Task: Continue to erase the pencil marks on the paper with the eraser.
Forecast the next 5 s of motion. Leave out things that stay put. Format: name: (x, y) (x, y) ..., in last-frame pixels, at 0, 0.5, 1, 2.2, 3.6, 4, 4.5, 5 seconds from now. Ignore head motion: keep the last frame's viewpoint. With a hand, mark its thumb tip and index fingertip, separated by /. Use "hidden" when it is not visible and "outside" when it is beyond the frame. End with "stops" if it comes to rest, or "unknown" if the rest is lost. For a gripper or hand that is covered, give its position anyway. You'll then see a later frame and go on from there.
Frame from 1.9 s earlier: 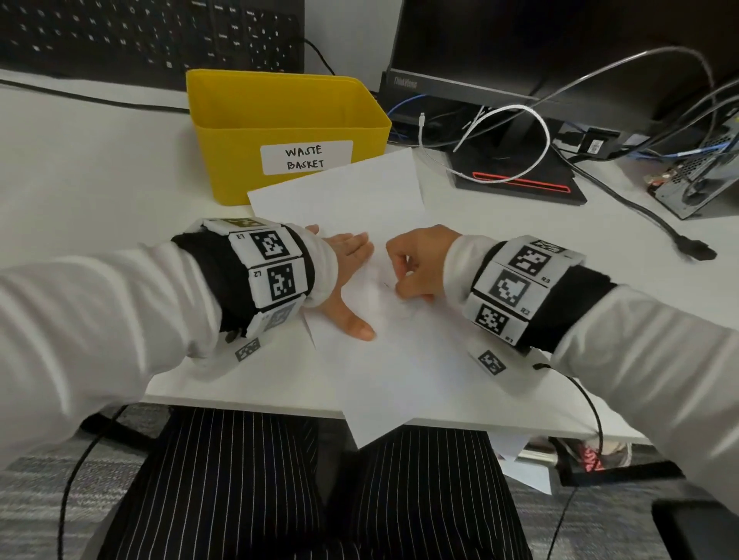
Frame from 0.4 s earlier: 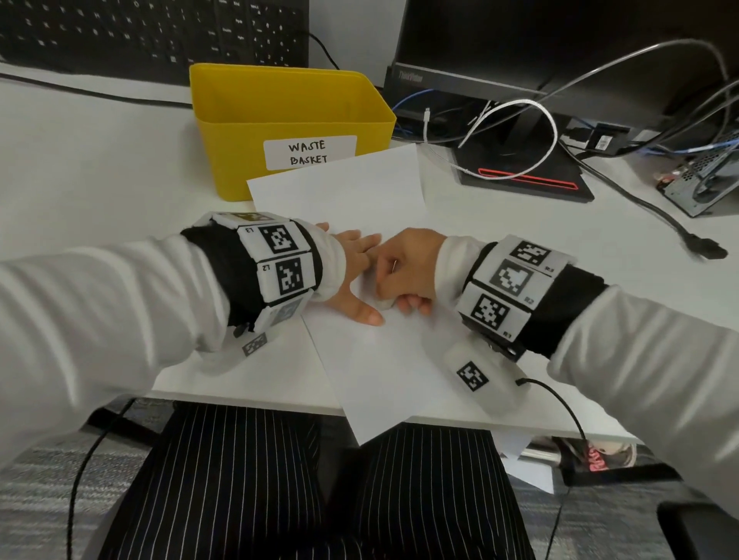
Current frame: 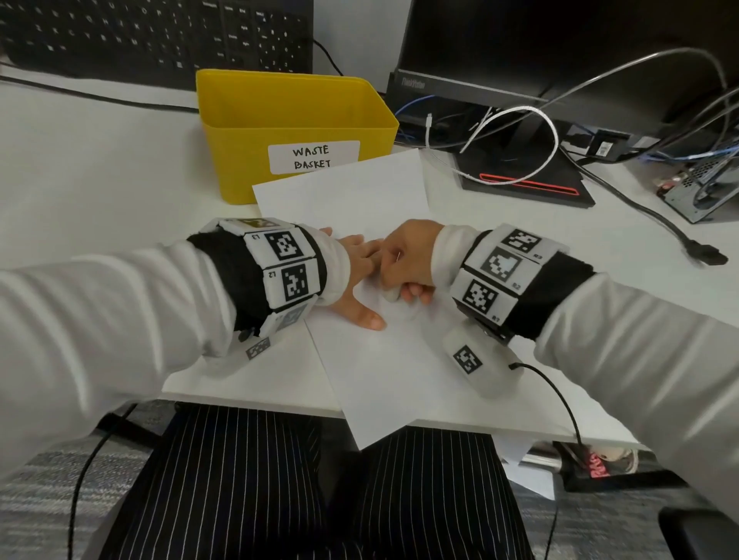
white paper sheet: (376, 291) (376, 291) (376, 291) (383, 281) (373, 292) (388, 276) (392, 281) (392, 281)
small white eraser: (390, 296) (394, 291) (406, 303) (383, 323) (380, 299) (409, 285) (417, 279) (392, 285)
left hand: (384, 323)/(392, 249) (383, 326)/(395, 249) (381, 329)/(394, 250) (350, 304)/(364, 244) (350, 317)/(363, 247) (375, 303)/(370, 241) (380, 323)/(379, 244) (380, 324)/(382, 252)
right hand: (389, 290)/(392, 287) (394, 288)/(396, 285) (400, 298)/(404, 294) (377, 323)/(376, 314) (372, 302)/(374, 297) (411, 284)/(413, 284) (407, 286)/(415, 278) (390, 288)/(392, 281)

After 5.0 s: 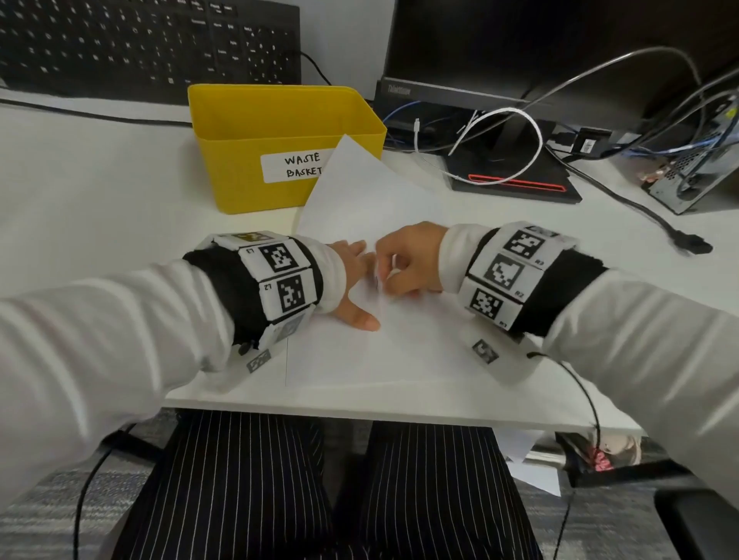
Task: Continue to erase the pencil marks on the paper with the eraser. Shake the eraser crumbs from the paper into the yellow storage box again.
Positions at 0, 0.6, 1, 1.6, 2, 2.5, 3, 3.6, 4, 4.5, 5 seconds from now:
white paper sheet: (387, 283) (387, 283) (387, 283) (395, 260) (403, 303) (410, 309) (403, 310) (399, 329) (394, 339) (376, 251) (273, 57)
small white eraser: (387, 285) (411, 283) (410, 287) (434, 268) (423, 269) (520, 260) hidden hidden hidden hidden (539, 277)
left hand: (376, 325)/(375, 254) (374, 328)/(367, 246) (374, 327)/(366, 245) (386, 268)/(369, 261) (382, 255)/(394, 227) (389, 285)/(389, 246) (332, 250)/(315, 224) (327, 296)/(311, 277) (322, 287)/(312, 275) (273, 193)/(268, 168) (180, 9)/outside
right hand: (385, 289)/(386, 282) (406, 289)/(408, 282) (401, 295)/(407, 286) (426, 272)/(431, 272) (414, 270)/(417, 266) (509, 253)/(521, 260) (525, 258)/(530, 261) (477, 310)/(481, 286) (475, 312)/(472, 298) (469, 226)/(464, 206) (361, 54)/(367, 48)

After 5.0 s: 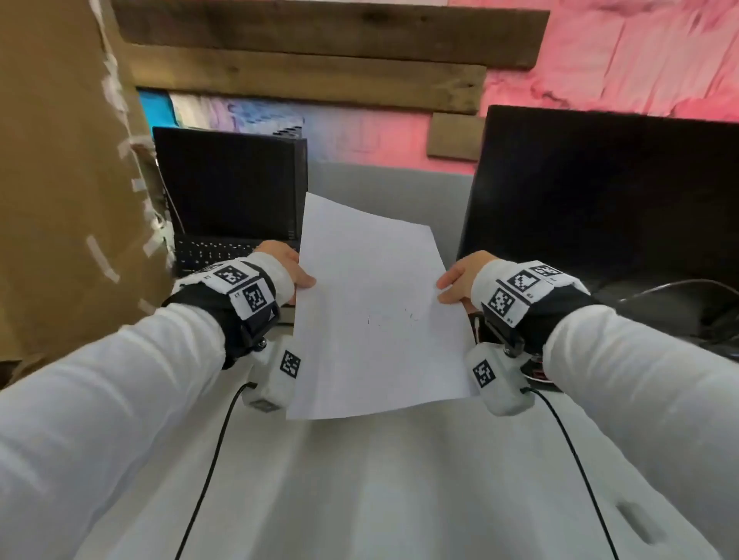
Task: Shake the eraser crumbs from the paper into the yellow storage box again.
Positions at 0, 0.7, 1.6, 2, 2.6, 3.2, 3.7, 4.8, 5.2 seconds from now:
white paper sheet: (375, 314) (364, 257) (354, 241) (362, 234) (358, 234) (363, 234) (357, 238) (362, 235) (364, 215)
left hand: (317, 284)/(306, 273) (339, 239)/(335, 232) (310, 237)/(320, 221) (314, 233)/(326, 213) (321, 227)/(330, 215) (321, 227)/(328, 223) (309, 236)/(325, 223) (311, 229)/(319, 222) (312, 202)/(318, 196)
right hand: (435, 299)/(438, 291) (403, 251)/(402, 253) (394, 245)/(410, 258) (396, 307)/(384, 311) (367, 237)/(353, 225) (350, 252)/(332, 239) (363, 297)/(347, 302) (398, 277)/(395, 283) (418, 232)/(424, 222)

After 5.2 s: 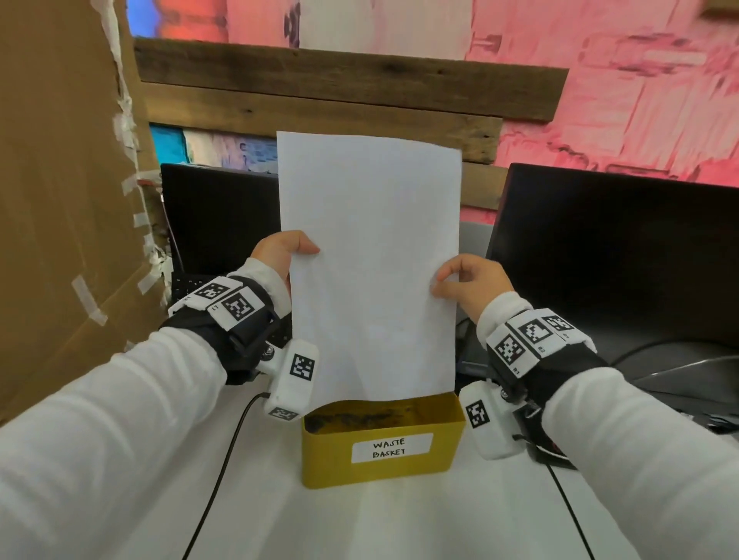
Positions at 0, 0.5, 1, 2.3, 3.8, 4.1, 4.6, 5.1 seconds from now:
white paper sheet: (372, 270) (460, 350) outside outside outside outside outside outside
yellow storage box labeled WASTE BASKET: (382, 435) (382, 435) (382, 435) (371, 407) (382, 409) stops
left hand: (316, 255)/(324, 250) (388, 291)/(389, 280) (424, 495)/(408, 424) (349, 435)/(362, 405) outside/(457, 517) outside/(453, 521) outside/(446, 514) outside/(443, 492)
right hand: (430, 290)/(438, 281) (527, 339)/(535, 325) outside outside/(465, 552) (570, 539)/(531, 500) outside outside outside/(601, 556)

